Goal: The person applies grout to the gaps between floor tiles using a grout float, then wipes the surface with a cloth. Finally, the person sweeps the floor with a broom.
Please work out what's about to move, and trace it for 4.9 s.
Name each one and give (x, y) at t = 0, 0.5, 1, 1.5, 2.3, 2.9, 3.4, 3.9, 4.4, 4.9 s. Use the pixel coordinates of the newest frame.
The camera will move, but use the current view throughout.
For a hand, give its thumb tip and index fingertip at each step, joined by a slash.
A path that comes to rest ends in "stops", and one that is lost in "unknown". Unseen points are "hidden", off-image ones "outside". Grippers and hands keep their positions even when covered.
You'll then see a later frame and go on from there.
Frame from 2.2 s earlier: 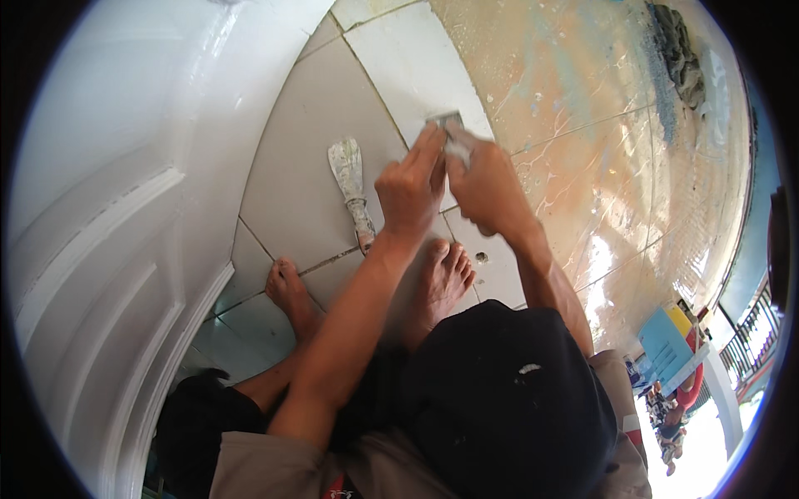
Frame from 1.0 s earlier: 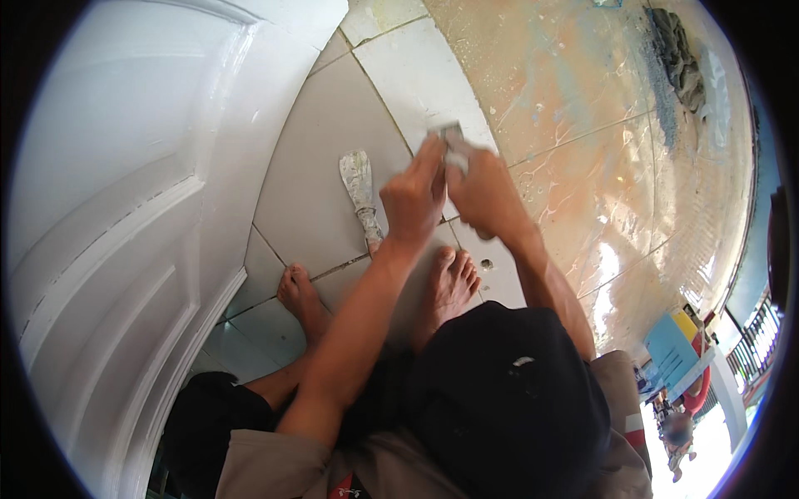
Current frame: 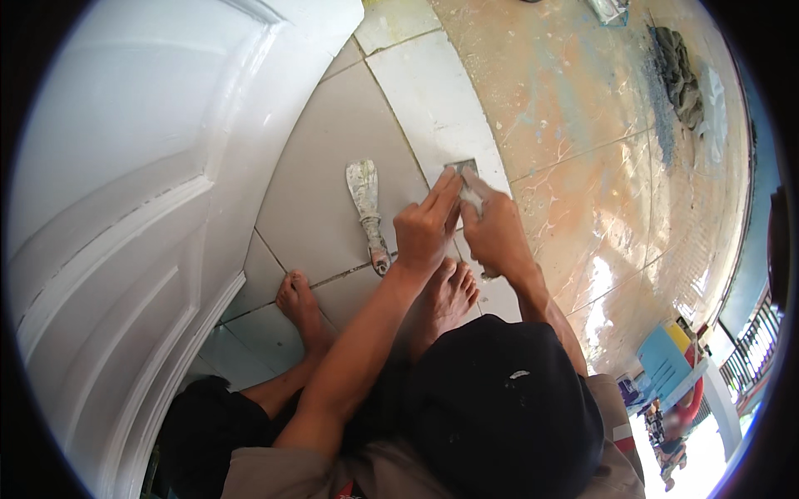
metal scraper with wooden handle: (472, 198) (469, 193) (467, 164) (464, 182) (456, 139) (455, 149) (454, 141) (452, 130) (459, 159) (444, 122)
left hand: (456, 194)/(455, 172) (455, 197)/(455, 172) (452, 179)/(452, 152) (449, 184)/(451, 159) (441, 147)/(439, 122) (443, 155)/(442, 131) (441, 148)/(440, 123) (436, 135)/(436, 110) (442, 157)/(441, 137) (431, 125)/(431, 101)
right hand: (467, 196)/(465, 170) (464, 199)/(462, 174) (465, 176)/(458, 158) (463, 182)/(457, 155) (448, 148)/(442, 134) (453, 158)/(450, 137) (449, 153)/(448, 129) (448, 142)/(438, 129) (455, 153)/(448, 128) (440, 127)/(438, 121)

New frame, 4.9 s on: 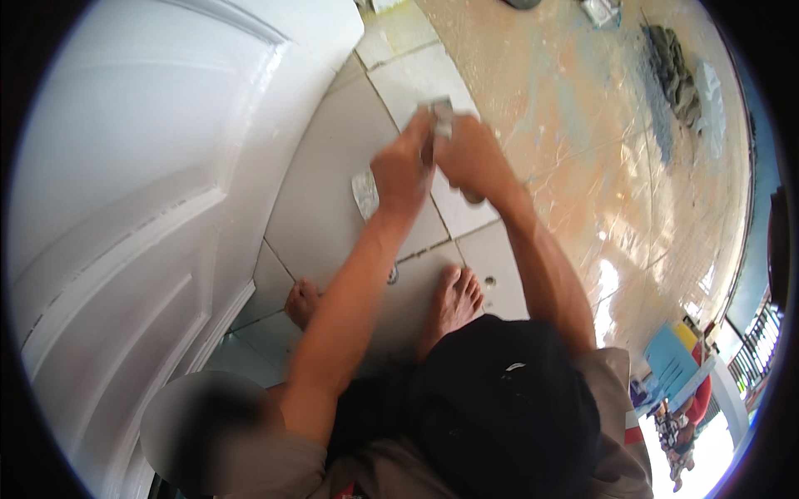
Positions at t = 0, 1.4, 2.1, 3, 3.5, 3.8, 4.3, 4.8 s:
metal scraper with wooden handle: (446, 131) (439, 104) (423, 85) (415, 77) (423, 74) (424, 78) (417, 76) (415, 62)
left hand: (433, 135)/(433, 111) (420, 105)/(421, 82) (401, 90)/(404, 70) (400, 81)/(401, 58) (407, 78)/(404, 58) (411, 73)/(408, 52) (399, 69)/(399, 59) (396, 64)/(399, 56)
right hand: (443, 136)/(440, 130) (429, 106)/(428, 110) (409, 97)/(414, 96) (412, 82)/(408, 70) (422, 74)/(413, 81) (414, 75)/(414, 83) (404, 73)/(406, 80) (401, 66)/(406, 76)

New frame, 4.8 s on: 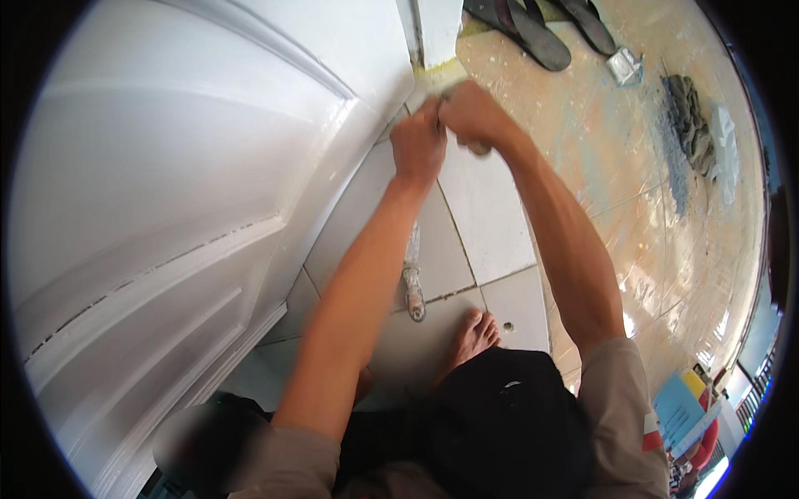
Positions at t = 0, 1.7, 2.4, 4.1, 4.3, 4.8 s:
metal scraper with wooden handle: (457, 117) (493, 121) (452, 152) (455, 136) (468, 94) (445, 258)
left hand: (440, 118)/(443, 111) (453, 171)/(453, 144) (458, 123)/(449, 119) (475, 114)/(450, 112) (487, 82)/(464, 79) (451, 205)/(462, 209)
right hand: (444, 121)/(448, 130) (484, 127)/(481, 98) (452, 126)/(441, 139) (417, 100)/(410, 92) (466, 78)/(448, 76) (453, 260)/(443, 282)

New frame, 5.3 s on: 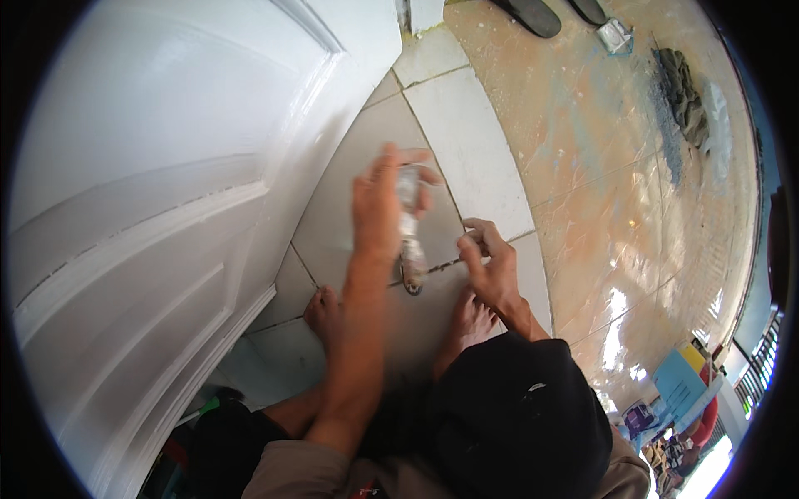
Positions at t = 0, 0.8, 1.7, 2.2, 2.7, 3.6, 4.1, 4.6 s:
metal scraper with wooden handle: (407, 200) (413, 251) (422, 259) stops
paint-caked putty knife with dark handle: (411, 259) (449, 249) (499, 220) (497, 199) (484, 184) (479, 154) (460, 156) (456, 103)
left hand: (403, 150)/(430, 156) (425, 204)/(426, 209) (489, 264)/(497, 210) (495, 237)/(491, 178) (486, 222)/(483, 166) (488, 192)/(480, 144) (465, 172)/(457, 130) (454, 122)/(451, 85)
right hand: (461, 243)/(465, 220) (444, 278)/(440, 232) (501, 263)/(500, 230) (505, 227)/(501, 205) (496, 212)/(495, 198) (493, 190)/(492, 177) (468, 172)/(470, 165) (463, 124)/(464, 121)

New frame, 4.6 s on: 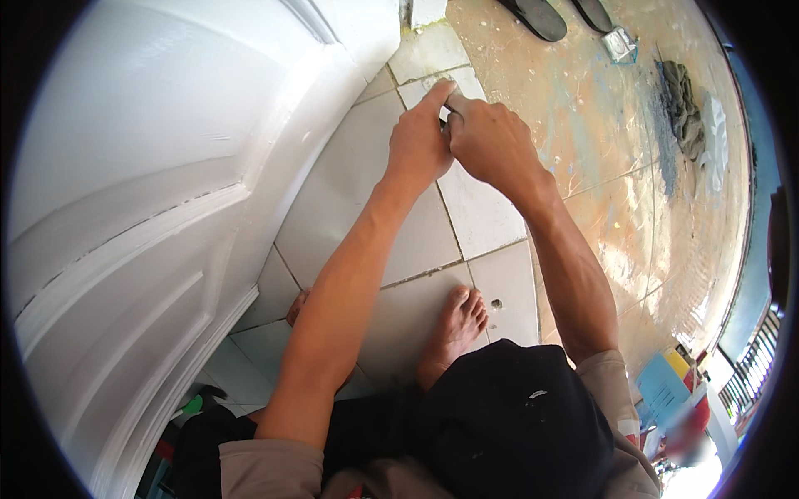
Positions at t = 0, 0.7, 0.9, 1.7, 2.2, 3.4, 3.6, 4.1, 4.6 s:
paint-caked putty knife with dark handle: (457, 106) (429, 70) (423, 60) (435, 60) (454, 69) (484, 226) (495, 243) (492, 244) (479, 213)
left hand: (449, 124)/(448, 86) (436, 86)/(434, 62) (434, 81)/(432, 58) (443, 76)/(440, 48) (458, 76)/(454, 52) (469, 240)/(481, 202) (472, 277)/(486, 231) (468, 258)/(481, 204) (461, 222)/(471, 167)
right hand: (459, 127)/(460, 124) (444, 99)/(433, 94) (434, 88)/(432, 85) (451, 80)/(447, 74) (464, 80)/(458, 73) (489, 243)/(493, 209) (496, 256)/(502, 225) (505, 236)/(495, 208) (485, 186)/(469, 171)

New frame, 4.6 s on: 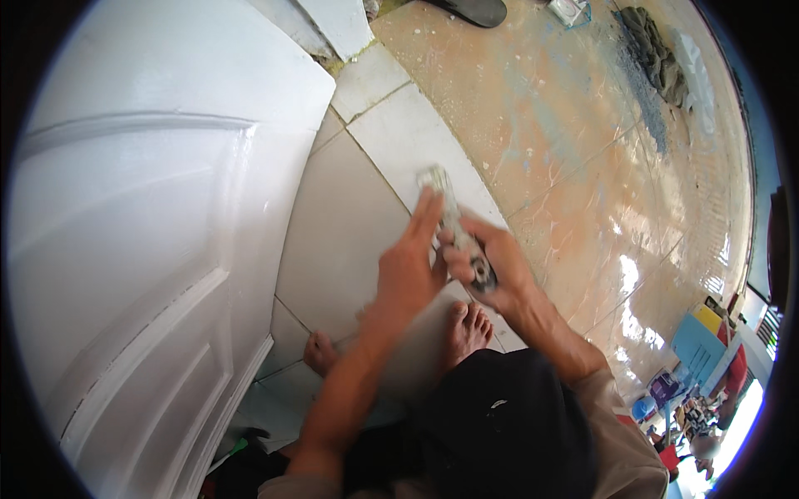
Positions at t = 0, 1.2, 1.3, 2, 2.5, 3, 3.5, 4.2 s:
paint-caked putty knife with dark handle: (456, 230) (419, 112) (420, 123) (413, 80) (424, 89) (426, 120) (412, 74) (410, 122)
left hand: (441, 241)/(436, 186) (406, 127)/(394, 89) (408, 122)/(396, 83) (407, 101)/(392, 78) (408, 95)/(394, 81) (411, 111)/(394, 82) (405, 89)/(385, 65) (393, 128)/(382, 91)
right hand: (455, 201)/(436, 189) (412, 93)/(411, 90) (409, 91)/(410, 89) (407, 73)/(409, 71) (412, 75)/(412, 73) (411, 88)/(409, 84) (400, 67)/(392, 67) (398, 91)/(385, 92)

